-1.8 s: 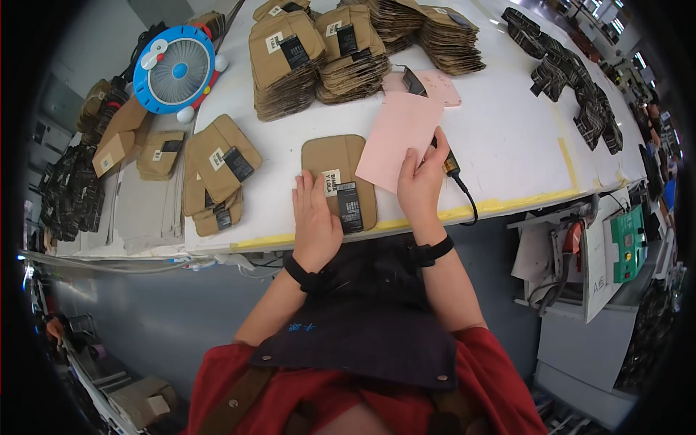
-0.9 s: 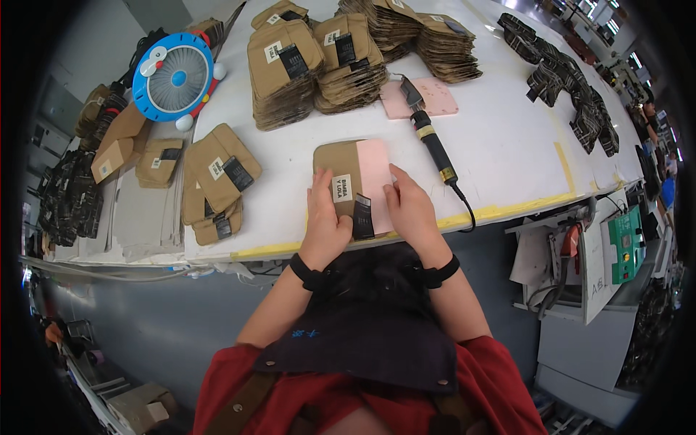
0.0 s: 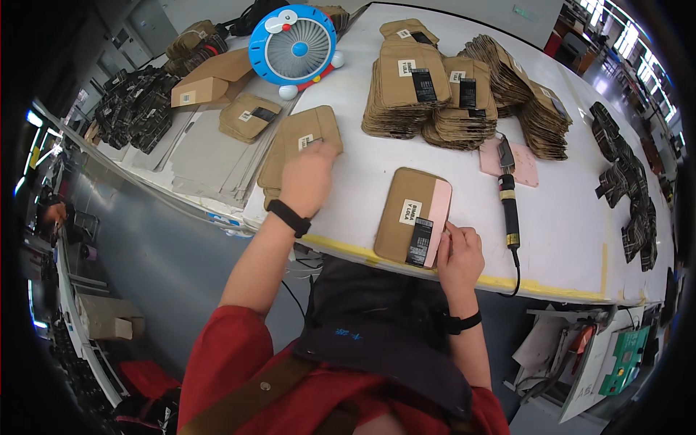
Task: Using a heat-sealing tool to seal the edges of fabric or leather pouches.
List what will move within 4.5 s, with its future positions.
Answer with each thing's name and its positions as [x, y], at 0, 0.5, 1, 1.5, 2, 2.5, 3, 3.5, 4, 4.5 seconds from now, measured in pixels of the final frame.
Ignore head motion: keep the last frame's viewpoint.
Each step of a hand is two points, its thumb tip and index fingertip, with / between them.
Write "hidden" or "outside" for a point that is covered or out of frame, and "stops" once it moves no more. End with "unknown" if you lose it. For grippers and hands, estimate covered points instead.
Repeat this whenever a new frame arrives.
pink insert card: [439, 212] [435, 213] [450, 189] [455, 176] [452, 188] stops
corded heat-sealing iron: [508, 196] [508, 196] [510, 205] [466, 205] [479, 267] [481, 276] [472, 250] [462, 265] [458, 247] [458, 249]
tan labeled fabric pouch: [413, 217] [410, 218] [433, 203] [428, 195] [429, 206] stops
tan labeled fabric pouch: [309, 141] [298, 152] stops
left hand: [328, 161]/[330, 152] [347, 227]/[350, 208] [427, 246]/[423, 206] [442, 242]/[456, 216] [431, 258]/[442, 256] [435, 261]/[442, 258] [433, 261]/[441, 258] [434, 266]/[438, 265] stops
right hand: [445, 235]/[449, 224] [450, 238]/[453, 226] [504, 252]/[518, 235] [477, 237]/[477, 240] [485, 299]/[502, 298] [488, 312]/[508, 310] [478, 279]/[496, 283] [455, 301]/[473, 304] [453, 282]/[470, 286] [451, 282]/[468, 285]

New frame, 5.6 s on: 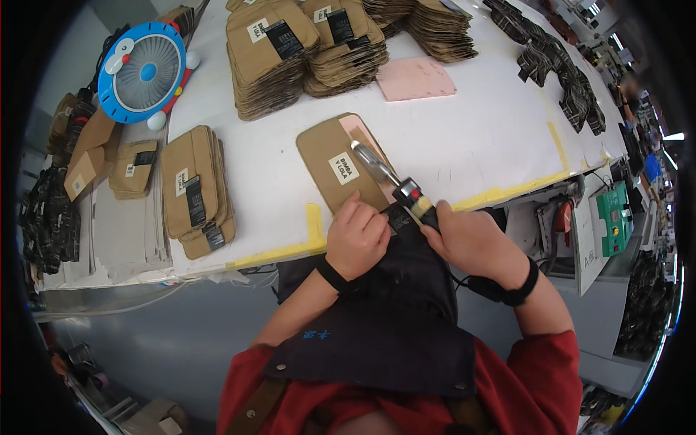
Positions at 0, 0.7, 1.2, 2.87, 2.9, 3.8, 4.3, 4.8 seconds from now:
pink insert card: [362, 135] [362, 135] [362, 135] [362, 135] [362, 135] [362, 135] [362, 135] [374, 150]
corded heat-sealing iron: [409, 194] [404, 202] [392, 194] [373, 151] [370, 148] [396, 186] [447, 142] [425, 124]
left hand: [381, 220]/[382, 221] [379, 222]/[383, 221] [379, 221]/[381, 221] [380, 221]/[381, 223] [379, 220]/[381, 222] [378, 219]/[379, 222] [357, 209]/[362, 198] [335, 207]/[335, 196]
right hand: [425, 232]/[446, 220] [419, 239]/[438, 228] [402, 231]/[424, 222] [389, 188]/[412, 187] [386, 182]/[409, 181] [410, 223]/[431, 216] [458, 179]/[475, 176] [386, 177]/[384, 161]

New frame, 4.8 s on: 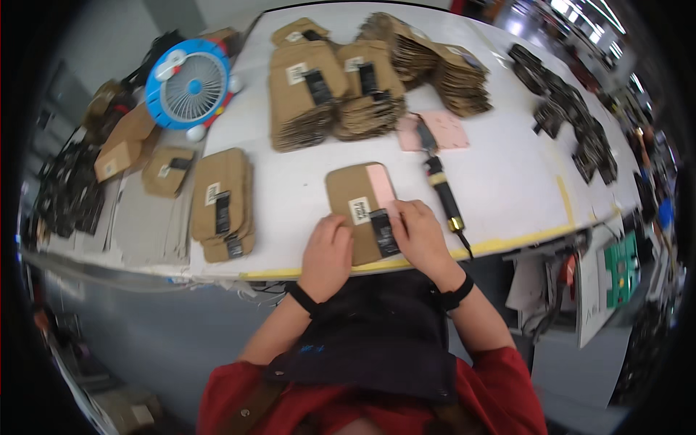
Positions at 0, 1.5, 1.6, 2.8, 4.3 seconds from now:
pink insert card: [382, 194] [369, 211] [369, 212] [383, 213] [372, 187]
corded heat-sealing iron: [436, 174] [436, 174] [436, 174] [436, 174] [405, 242]
tan labeled fabric pouch: [364, 212] [214, 187] stops
tan labeled fabric pouch: [306, 77] [304, 74] [306, 74] [334, 219] [354, 218]
left hand: [347, 240]/[348, 230] [316, 103]/[312, 103] [316, 102]/[312, 102] [349, 232]/[324, 205] [373, 263]/[383, 251]
right hand: [396, 219]/[396, 204] [388, 213]/[385, 214] [388, 213]/[385, 215] [404, 208]/[406, 201] [424, 267]/[425, 248]

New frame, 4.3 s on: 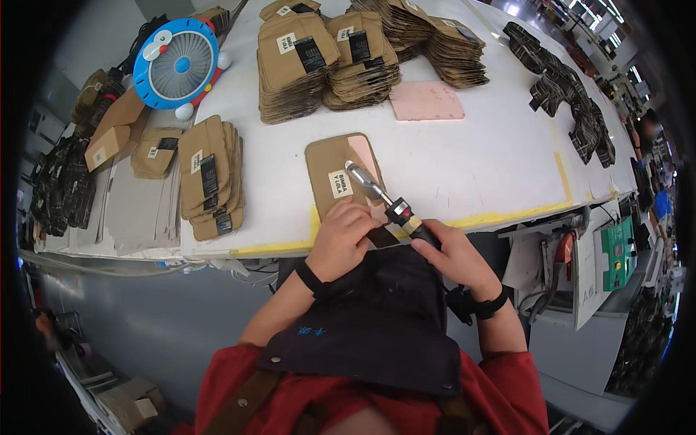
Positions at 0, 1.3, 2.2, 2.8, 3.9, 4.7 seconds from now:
corded heat-sealing iron: [399, 212] [383, 167] [402, 233] [384, 196] [394, 230] [371, 173]
right hand: [419, 238]/[420, 219] [393, 191]/[414, 199] [406, 259]/[426, 260] [389, 221]/[412, 227] [398, 257]/[416, 253] [378, 199]/[397, 209]

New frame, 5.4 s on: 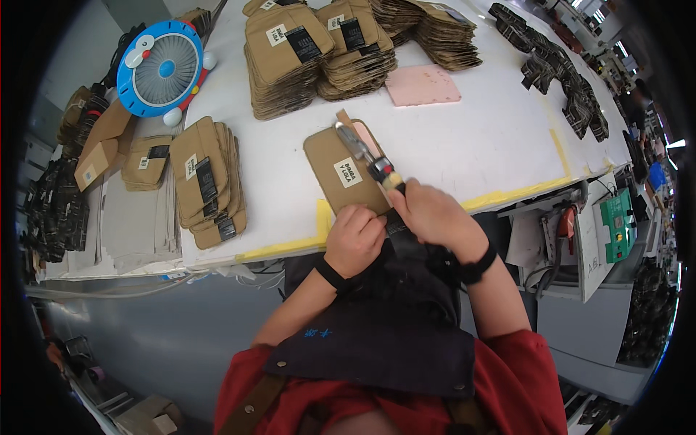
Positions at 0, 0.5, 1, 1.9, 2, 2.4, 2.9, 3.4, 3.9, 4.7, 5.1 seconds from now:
pink insert card: [365, 137] [365, 137] [365, 137] [365, 137] [365, 137] [365, 137] [365, 137] [374, 156] [366, 161] stops
corded heat-sealing iron: [382, 170] [383, 172] [416, 231] [426, 209] [407, 175] [414, 198] [457, 113] [438, 119] stops
tan labeled fabric pouch: [350, 171] [349, 171] [350, 173] [349, 172] [352, 171] [348, 173] [353, 173] [362, 172] [306, 164] [196, 157] [196, 157]
left hand: [378, 225]/[381, 223] [378, 226]/[381, 224] [376, 225]/[380, 223] [377, 225]/[381, 223] [378, 226]/[382, 223] [375, 226]/[379, 222] [346, 205]/[347, 193] [344, 201]/[343, 189] [266, 171]/[270, 171] [277, 83]/[273, 75] [286, 70]/[282, 64]
right hand: [392, 193]/[412, 201] [392, 194]/[413, 210] [419, 257]/[438, 254] [440, 229]/[456, 224] [421, 196]/[438, 196] [429, 220]/[446, 216] [463, 151]/[474, 145] [390, 169]/[390, 159] [391, 163]/[388, 171] [386, 169]/[386, 174] [385, 171]/[386, 175]

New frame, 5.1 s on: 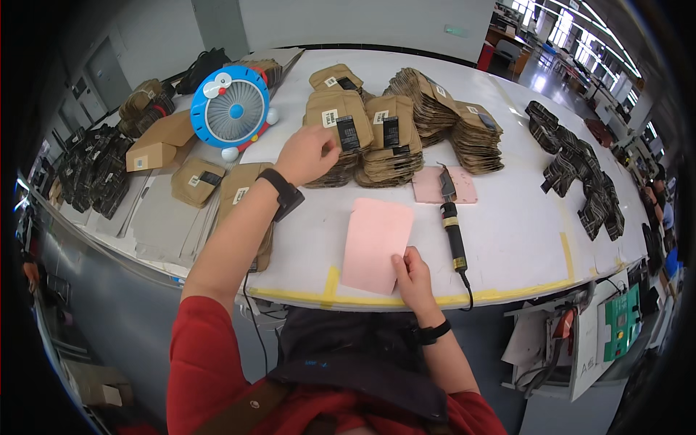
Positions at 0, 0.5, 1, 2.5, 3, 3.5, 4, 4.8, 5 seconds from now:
pink insert card: [376, 246] [388, 240] [452, 216] [396, 248] [394, 238] stops
corded heat-sealing iron: [450, 217] [450, 217] hidden [449, 212] [417, 275] [435, 302] [439, 299] [429, 269] [422, 262]
tan labeled fabric pouch: [338, 122] [341, 117] [367, 256] [379, 260] stops
left hand: [332, 151]/[330, 144] [358, 140]/[354, 133] [372, 287]/[373, 280] [389, 299]/[386, 265] [390, 304]/[404, 293] [394, 302]/[398, 294] [391, 303]/[399, 299] stops
right hand: [394, 256]/[395, 260] [401, 252]/[400, 255] [458, 237]/[457, 235] [448, 248]/[462, 226] [434, 308]/[436, 291] [446, 324]/[462, 318] [451, 319]/[467, 312] [440, 294]/[458, 292] [434, 290]/[453, 287]

